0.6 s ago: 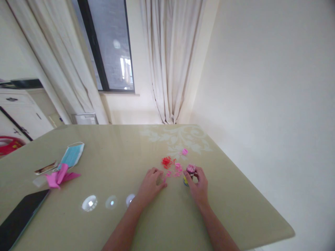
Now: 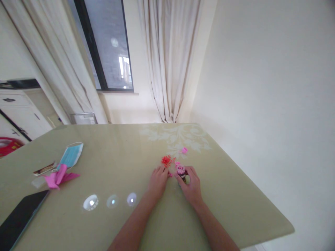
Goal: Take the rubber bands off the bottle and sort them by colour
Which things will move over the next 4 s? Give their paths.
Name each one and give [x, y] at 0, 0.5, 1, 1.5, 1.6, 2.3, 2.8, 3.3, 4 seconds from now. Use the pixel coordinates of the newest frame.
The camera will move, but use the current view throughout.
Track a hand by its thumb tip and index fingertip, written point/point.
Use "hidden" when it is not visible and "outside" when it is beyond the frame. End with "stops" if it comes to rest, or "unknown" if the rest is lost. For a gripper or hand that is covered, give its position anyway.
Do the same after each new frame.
small dark bottle with yellow label: [183, 175] [181, 176] [178, 180] [178, 181] [177, 181] [178, 180] [178, 179] [176, 180] [192, 167]
pink rubber band: [170, 174] [163, 170] [170, 175] [168, 176] [168, 176] [171, 175] hidden hidden hidden
left hand: [168, 173]/[169, 175] [164, 167]/[166, 170] [169, 177]/[174, 175] [170, 176]/[171, 176] [170, 176]/[172, 176] [169, 177]/[173, 175] [169, 177]/[171, 170] [174, 182]/[175, 178] [176, 175]/[177, 168]
right hand: [177, 174]/[179, 171] [175, 175]/[177, 170] [171, 180]/[173, 169] [171, 181]/[173, 170] [171, 181]/[172, 170] [172, 180]/[174, 170] [172, 179]/[175, 170] [171, 182]/[171, 172] [189, 164]/[191, 162]

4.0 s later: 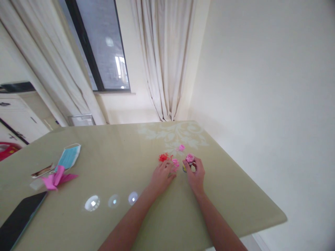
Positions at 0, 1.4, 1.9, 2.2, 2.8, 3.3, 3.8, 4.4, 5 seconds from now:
small dark bottle with yellow label: [189, 164] [180, 170] [181, 170] [180, 170] [180, 170] [181, 169] [190, 164] [188, 165] [184, 168]
left hand: [174, 172]/[175, 165] [175, 164]/[176, 171] [174, 165]/[175, 172] [174, 165]/[175, 171] [176, 158]/[181, 159] [179, 160]/[182, 163] [175, 168]/[177, 164] [174, 167]/[177, 166] [173, 157]/[174, 160]
right hand: [186, 161]/[188, 159] [174, 170]/[176, 163] [174, 169]/[176, 162] [174, 170]/[176, 164] [173, 170]/[176, 163] [174, 169]/[177, 165] [186, 161]/[189, 160] [183, 162]/[186, 161] [177, 167]/[179, 161]

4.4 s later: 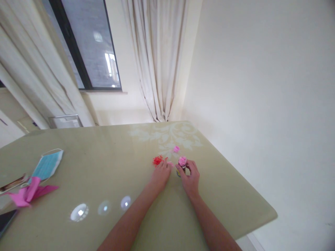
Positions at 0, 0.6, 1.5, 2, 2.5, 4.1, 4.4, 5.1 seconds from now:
small dark bottle with yellow label: [183, 167] [179, 170] [178, 171] [177, 172] [178, 172] [183, 168] stops
left hand: [168, 169]/[172, 168] [168, 159]/[169, 163] [168, 169]/[173, 173] [167, 166]/[169, 169] [169, 168]/[173, 173] [155, 172]/[157, 173] [157, 172]/[159, 173] unknown
right hand: [178, 164]/[181, 163] [171, 170]/[174, 163] [171, 171]/[174, 162] [170, 173]/[172, 163] [171, 171]/[173, 162] [177, 165]/[178, 161] stops

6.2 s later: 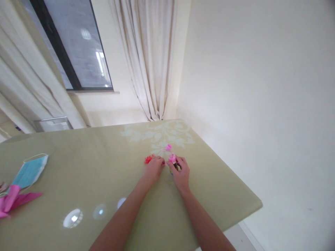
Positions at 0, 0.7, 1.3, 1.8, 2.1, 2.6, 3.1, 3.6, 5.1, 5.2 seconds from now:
small dark bottle with yellow label: [175, 164] [174, 165] [170, 169] [169, 170] [171, 168] stops
pink rubber band: [164, 162] [159, 152] [162, 162] [160, 161] [163, 162] [163, 160] hidden hidden hidden hidden
left hand: [164, 163]/[164, 165] [162, 152]/[163, 155] [159, 161]/[162, 168] [161, 160]/[163, 162] [162, 161]/[166, 166] [165, 158]/[167, 161] [167, 164]/[169, 165] [160, 155]/[162, 157] [165, 157]/[162, 157] [164, 157]/[162, 157]
right hand: [169, 161]/[171, 156] [167, 164]/[169, 159] [162, 169]/[165, 160] [161, 170]/[164, 161] [164, 167]/[166, 160] [164, 167]/[167, 160] [166, 167]/[167, 160] stops

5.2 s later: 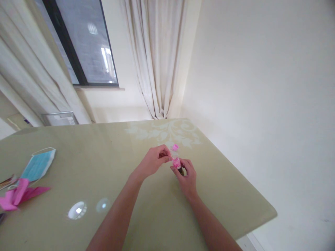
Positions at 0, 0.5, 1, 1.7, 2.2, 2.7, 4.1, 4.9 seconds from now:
small dark bottle with yellow label: [180, 167] [179, 168] [179, 168] [179, 168] [185, 164] [182, 166] [162, 180] [136, 166]
left hand: [172, 158]/[170, 157] [172, 157]/[176, 163] [170, 164]/[177, 168] [171, 157]/[176, 158] [161, 160]/[162, 163] [164, 154]/[164, 155] [163, 189]/[163, 171] [138, 169]/[137, 161]
right hand: [173, 166]/[176, 160] [172, 167]/[175, 160] [172, 167]/[175, 160] [172, 167]/[175, 160] [183, 160]/[185, 156] [178, 162]/[180, 158] [167, 178]/[167, 171] [155, 155]/[151, 155]

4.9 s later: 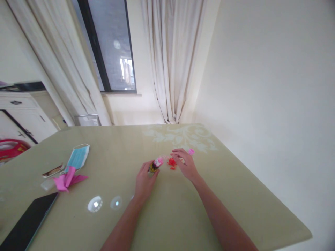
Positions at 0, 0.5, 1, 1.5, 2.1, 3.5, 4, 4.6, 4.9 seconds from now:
right hand: [174, 157]/[169, 157] [173, 162]/[170, 161] [169, 168]/[168, 170] [173, 161]/[170, 159] [175, 162]/[170, 162] [171, 166]/[172, 167] [172, 166]/[171, 166] [171, 164]/[167, 163] [172, 164]/[170, 163]

